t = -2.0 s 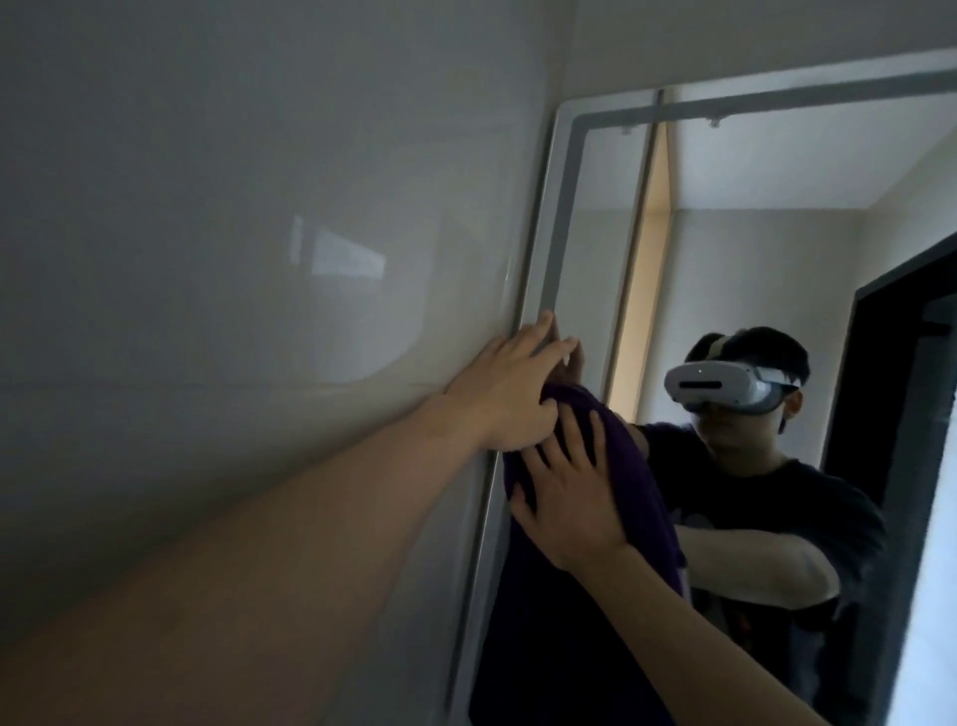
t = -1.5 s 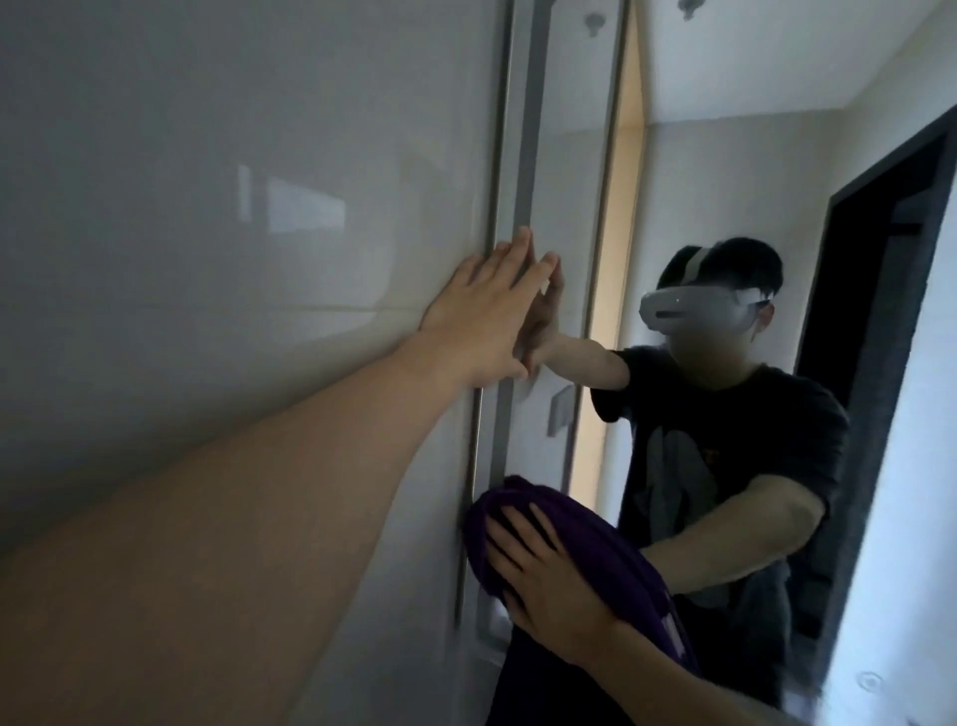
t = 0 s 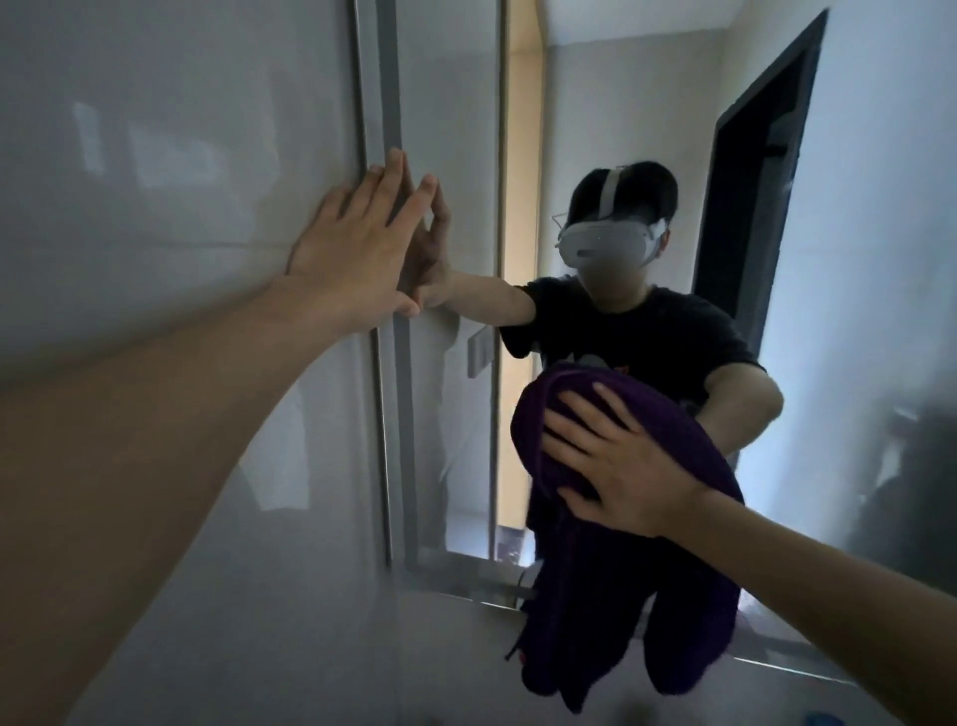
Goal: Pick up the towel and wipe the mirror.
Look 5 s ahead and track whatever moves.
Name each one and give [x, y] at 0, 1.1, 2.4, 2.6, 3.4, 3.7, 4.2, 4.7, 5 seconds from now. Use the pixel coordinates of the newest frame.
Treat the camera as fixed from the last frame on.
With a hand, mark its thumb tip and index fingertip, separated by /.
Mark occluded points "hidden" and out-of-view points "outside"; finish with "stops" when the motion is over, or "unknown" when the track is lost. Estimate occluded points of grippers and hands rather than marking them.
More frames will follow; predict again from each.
purple towel: [625, 524] [592, 605] [834, 671] outside [938, 724] outside [907, 702] [781, 671] [874, 669]
left hand: [421, 309]/[425, 164] [609, 429]/[651, 298] [883, 447]/outside [875, 443]/outside [889, 445]/outside [894, 443]/outside [880, 446]/outside [872, 446]/[953, 370] [864, 445]/[950, 370]
right hand: [567, 484]/[545, 430] [595, 669]/[569, 614] [788, 652]/[762, 606] [919, 620]/[900, 566] [894, 675]/[882, 636] outside [789, 636]/[787, 583] [724, 578]/[710, 532] [849, 657]/[821, 611]

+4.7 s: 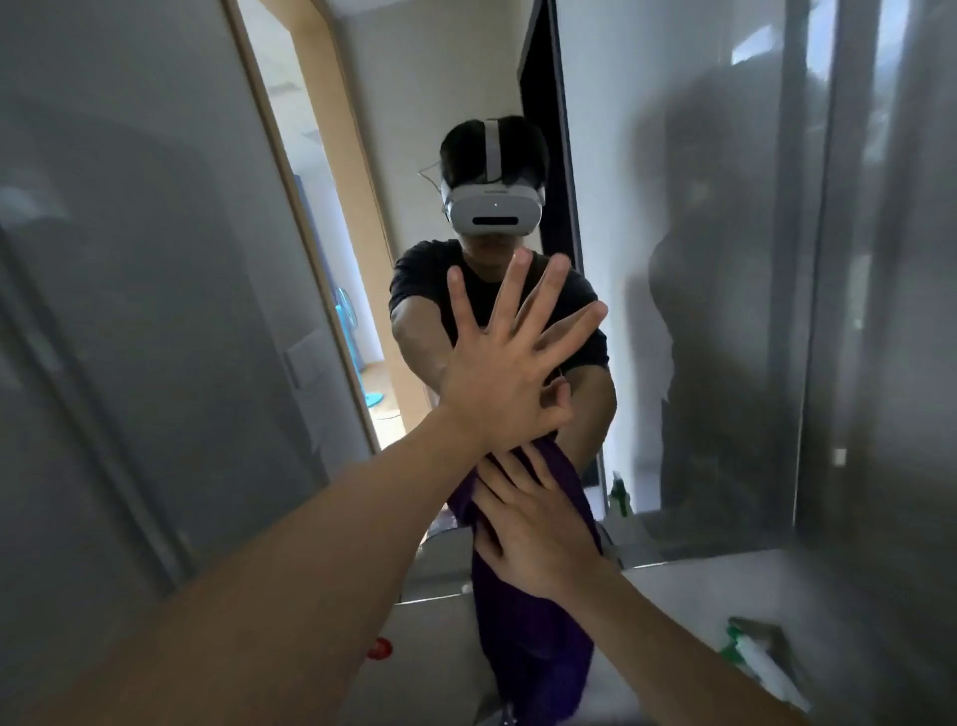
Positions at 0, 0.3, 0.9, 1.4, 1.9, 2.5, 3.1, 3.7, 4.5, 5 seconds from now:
purple towel: [531, 591] [613, 558] [591, 436] [509, 493] [537, 396] [461, 532] outside outside outside outside
left hand: [556, 375]/[588, 295] [553, 376]/[586, 295] [336, 253]/[305, 163] [338, 262]/[311, 175] [223, 306]/[198, 189] [113, 562]/[102, 426] [497, 568]/[509, 464] outside outside outside
right hand: [481, 525]/[469, 486] [593, 556]/[577, 523] [521, 352]/[534, 302] [455, 483]/[417, 438] [446, 310]/[449, 237] [422, 447]/[385, 360] [574, 545]/[563, 602] outside/[742, 723] outside outside

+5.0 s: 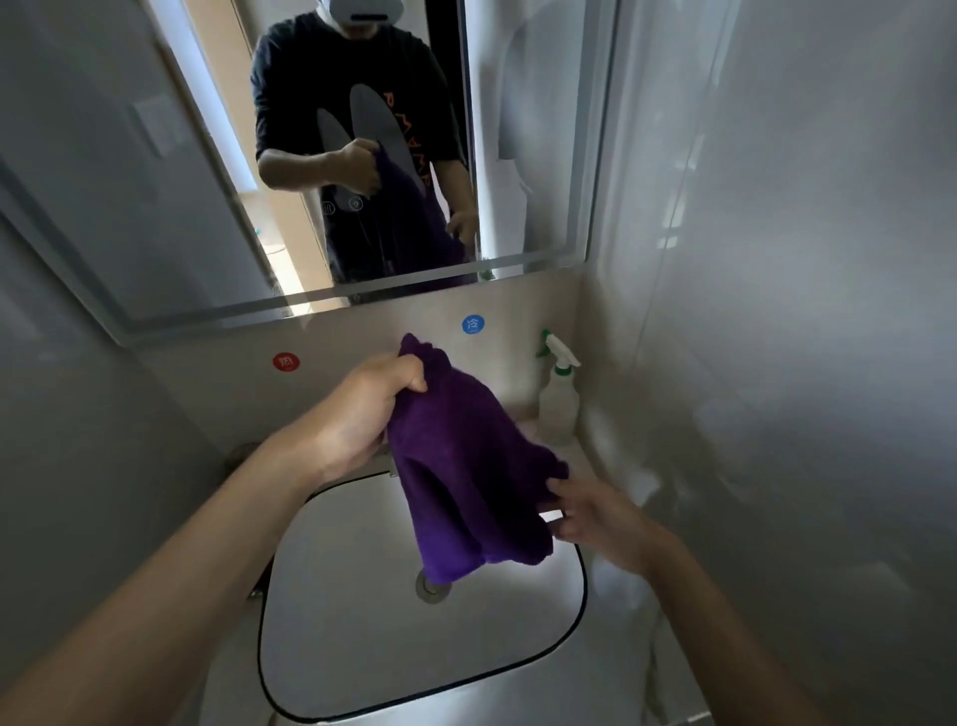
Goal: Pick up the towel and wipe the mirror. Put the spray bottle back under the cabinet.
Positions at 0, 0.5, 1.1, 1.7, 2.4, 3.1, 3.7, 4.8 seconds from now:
purple towel: [471, 464] [500, 508] [521, 514] stops
white spray bottle with green trigger: [617, 575] [617, 575] [617, 575] [635, 551] [639, 548] [412, 591] [385, 617] [375, 643]
left hand: [424, 390]/[437, 397] [366, 483]/[383, 489] [470, 479]/[473, 467] [591, 513]/[596, 474] [592, 502]/[603, 509] [386, 463]/[397, 491] [364, 484]/[370, 500] [350, 488]/[366, 523]
right hand: [542, 487]/[520, 482] [591, 415]/[571, 414] [564, 482]/[577, 495] [611, 544]/[623, 530] [619, 532]/[619, 528] [415, 474]/[399, 520] [394, 491]/[380, 544] [391, 501]/[376, 565]

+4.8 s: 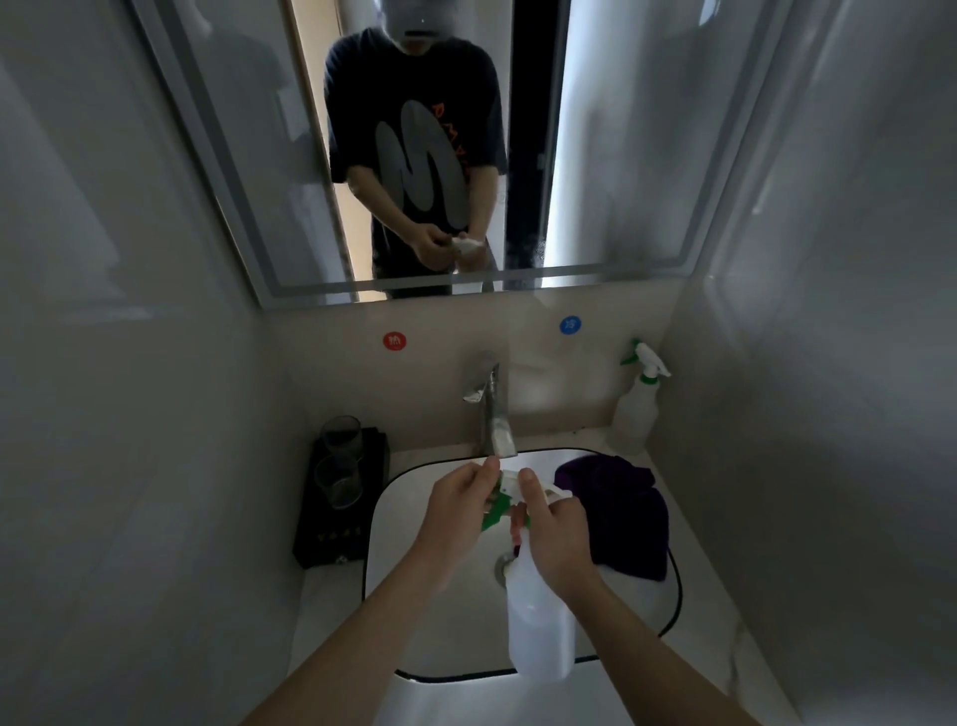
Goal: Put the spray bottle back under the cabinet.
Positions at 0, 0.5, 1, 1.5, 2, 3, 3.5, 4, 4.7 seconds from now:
white spray bottle with green trigger: [540, 596] [541, 599] [542, 602] [537, 601] [535, 603] outside outside outside outside
left hand: [493, 455]/[505, 491] [498, 465]/[509, 480] [502, 451]/[510, 491] [499, 468]/[510, 472] [494, 472]/[508, 469] outside outside outside outside
right hand: [527, 473]/[512, 531] [529, 471]/[514, 531] [531, 473]/[514, 523] [531, 473]/[518, 533] [528, 465]/[514, 524] outside outside outside outside/[653, 724]

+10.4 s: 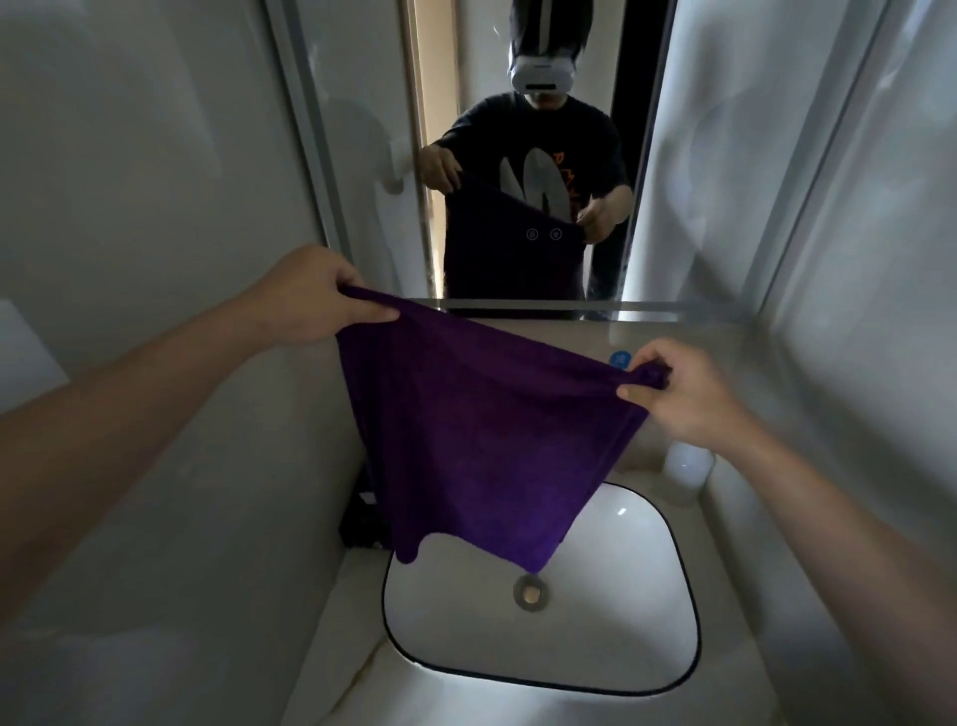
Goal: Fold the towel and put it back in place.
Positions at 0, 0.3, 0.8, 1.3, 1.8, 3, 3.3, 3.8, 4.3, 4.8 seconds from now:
purple towel: [486, 427] [476, 398] [507, 495] [527, 492] [503, 468] [542, 533] [491, 533] [437, 538] [367, 515] [338, 499]
left hand: [400, 315]/[369, 318] [366, 281]/[325, 291] [423, 363]/[427, 374] [542, 447]/[514, 416] [501, 376]/[511, 362] [523, 488]/[539, 491] [463, 471]/[469, 461] [395, 506]/[395, 450] [314, 505]/[304, 496] [282, 484]/[278, 481]
right hand: [616, 394]/[628, 376] [646, 369]/[657, 336] [622, 392]/[614, 380] [567, 411]/[530, 400] [545, 449]/[547, 422] [568, 497]/[549, 496] [540, 471]/[527, 463] [479, 482]/[467, 474] [378, 538]/[373, 509] [368, 483]/[362, 473]

